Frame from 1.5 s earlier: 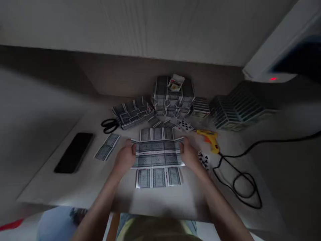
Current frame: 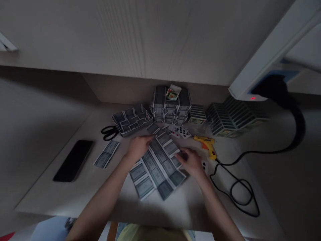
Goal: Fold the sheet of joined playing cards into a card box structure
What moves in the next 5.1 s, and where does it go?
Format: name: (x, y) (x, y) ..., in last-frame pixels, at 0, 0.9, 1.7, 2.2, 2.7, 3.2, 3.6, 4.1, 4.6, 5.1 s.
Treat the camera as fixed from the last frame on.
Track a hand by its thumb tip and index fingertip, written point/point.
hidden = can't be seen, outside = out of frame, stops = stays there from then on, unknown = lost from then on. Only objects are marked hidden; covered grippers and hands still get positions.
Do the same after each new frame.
cross-shaped sheet of joined playing cards: (158, 164) (154, 167) (153, 167) (153, 167) (146, 174) (146, 174) (148, 174) (149, 178) stops
face-up clubs playing card: (183, 132) (183, 132) (183, 132) (183, 132) (183, 132) (173, 138) (172, 141) (175, 139) (172, 143) (169, 147)
left hand: (151, 141)/(156, 136) (140, 161)/(137, 145) (135, 156)/(133, 144) (142, 163)/(140, 142) (132, 166)/(137, 144) (136, 156)/(137, 144) (155, 145)/(156, 138) (156, 145)/(156, 140) (155, 144)/(156, 141) (155, 143)/(157, 139)
right hand: (176, 154)/(179, 150) (171, 159)/(176, 144) (171, 159)/(174, 143) (166, 160)/(170, 143) (185, 137)/(182, 142) (178, 144)/(178, 144) (177, 149)/(181, 139) (181, 147)/(183, 139) (177, 148)/(179, 143) (175, 149)/(174, 143)

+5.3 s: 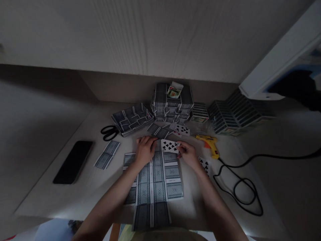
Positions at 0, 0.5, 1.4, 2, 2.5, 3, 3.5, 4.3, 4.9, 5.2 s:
face-up clubs playing card: (171, 147) (169, 144) (167, 144) (164, 145) (159, 144) (158, 145) (158, 145) hidden hidden hidden
left hand: (156, 143)/(158, 140) (156, 143)/(158, 140) (155, 143)/(158, 140) (156, 143)/(157, 142) (157, 143)/(158, 143) (159, 144)/(158, 142) (159, 144)/(159, 143) (165, 147)/(163, 146) stops
right hand: (177, 148)/(176, 143) (176, 144)/(174, 142) (171, 145)/(168, 144) (167, 150)/(165, 155) (152, 164)/(155, 148) (161, 146)/(162, 147) (160, 145)/(162, 147) (164, 150)/(163, 149) stops

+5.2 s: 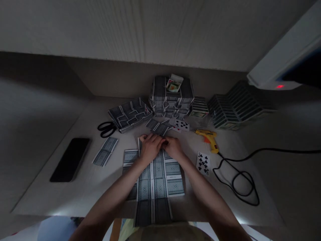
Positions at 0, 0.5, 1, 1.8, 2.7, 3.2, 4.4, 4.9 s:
cross-shaped sheet of joined playing cards: (152, 176) (152, 176) (159, 173) (166, 174) (166, 177) (166, 176) (159, 166) (146, 164)
face-up clubs playing card: hidden (158, 142) (155, 142) (150, 141) (151, 142) (151, 145) (156, 132) (165, 134)
left hand: (164, 141)/(161, 144) (148, 137)/(153, 133) (145, 142)/(151, 131) (152, 140)/(151, 140) (149, 141)/(149, 133) (149, 143)/(152, 141) (154, 135)/(156, 124) (157, 160)/(156, 144)
right hand: (163, 145)/(161, 145) (172, 148)/(175, 143) (170, 146)/(170, 140) (159, 145)/(160, 137) (158, 150)/(161, 137) (159, 148)/(162, 139) (165, 144)/(162, 141) (164, 158)/(164, 153)

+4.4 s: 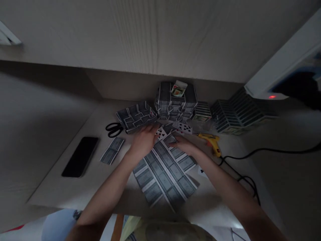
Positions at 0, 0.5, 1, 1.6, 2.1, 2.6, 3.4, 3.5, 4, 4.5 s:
cross-shaped sheet of joined playing cards: (163, 165) (151, 163) (151, 163) (151, 163) (151, 165) (152, 165) (159, 169) (163, 169) (172, 174) (175, 179)
face-up clubs playing card: (161, 133) (169, 136) (170, 137) (170, 137) (170, 137) (170, 137) (168, 137) (167, 136) (161, 145) (160, 153)
left hand: (159, 136)/(161, 126) (161, 160)/(160, 145) unknown
right hand: (169, 145)/(166, 142) (168, 158)/(168, 154) (171, 160)/(171, 157) (174, 151)/(175, 150) (175, 152)/(176, 151) (176, 153)/(176, 151) (178, 148)/(176, 147) (178, 145)/(177, 144) (174, 147)/(170, 144) (171, 154)/(172, 155)

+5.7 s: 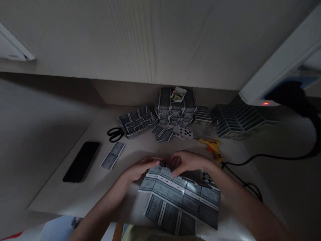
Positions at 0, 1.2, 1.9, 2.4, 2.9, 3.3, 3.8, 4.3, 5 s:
cross-shaped sheet of joined playing cards: (177, 189) (176, 192) (176, 192) (175, 189) (160, 168) (155, 170) (154, 168) (154, 169) (160, 173)
face-up clubs playing card: hidden hidden hidden hidden (167, 134) (171, 137) (172, 140) (172, 140) (162, 138)
left hand: (160, 164)/(166, 162) (164, 181)/(165, 167) (167, 177)/(164, 165) (163, 176)/(164, 166) (160, 157)/(159, 145) (166, 167)/(163, 148) unknown
right hand: (173, 179)/(169, 166) (180, 187)/(171, 169) (179, 189)/(172, 167) (181, 183)/(171, 167) (173, 146)/(171, 148) (178, 150)/(173, 150) (172, 174)/(170, 166) (174, 174)/(173, 168) (176, 148)/(173, 142)

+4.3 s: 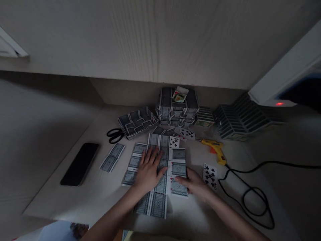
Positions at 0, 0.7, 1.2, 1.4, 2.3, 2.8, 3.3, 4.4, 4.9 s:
cross-shaped sheet of joined playing cards: (155, 171) (161, 176) (175, 179) (177, 181) (175, 185) (173, 186) (175, 187) (177, 189) (177, 188)
face-up clubs playing card: (175, 142) (163, 140) (161, 149) (160, 150) (163, 152) (161, 155) (157, 158) (160, 158) (161, 155)
left hand: (166, 168)/(164, 152) (157, 145)/(157, 134) (157, 147)/(162, 147) (156, 150)/(161, 151) (159, 152)/(165, 149) (160, 153)/(164, 156) (157, 153)/(163, 157) (160, 153)/(166, 158) (160, 148)/(162, 156)
right hand: (176, 177)/(175, 170) (177, 150)/(175, 144) (177, 150)/(170, 144) (176, 151)/(168, 145) (174, 153)/(167, 148) (173, 156)/(166, 150) (175, 158)/(166, 153) (174, 155)/(172, 157) (173, 156)/(168, 155)

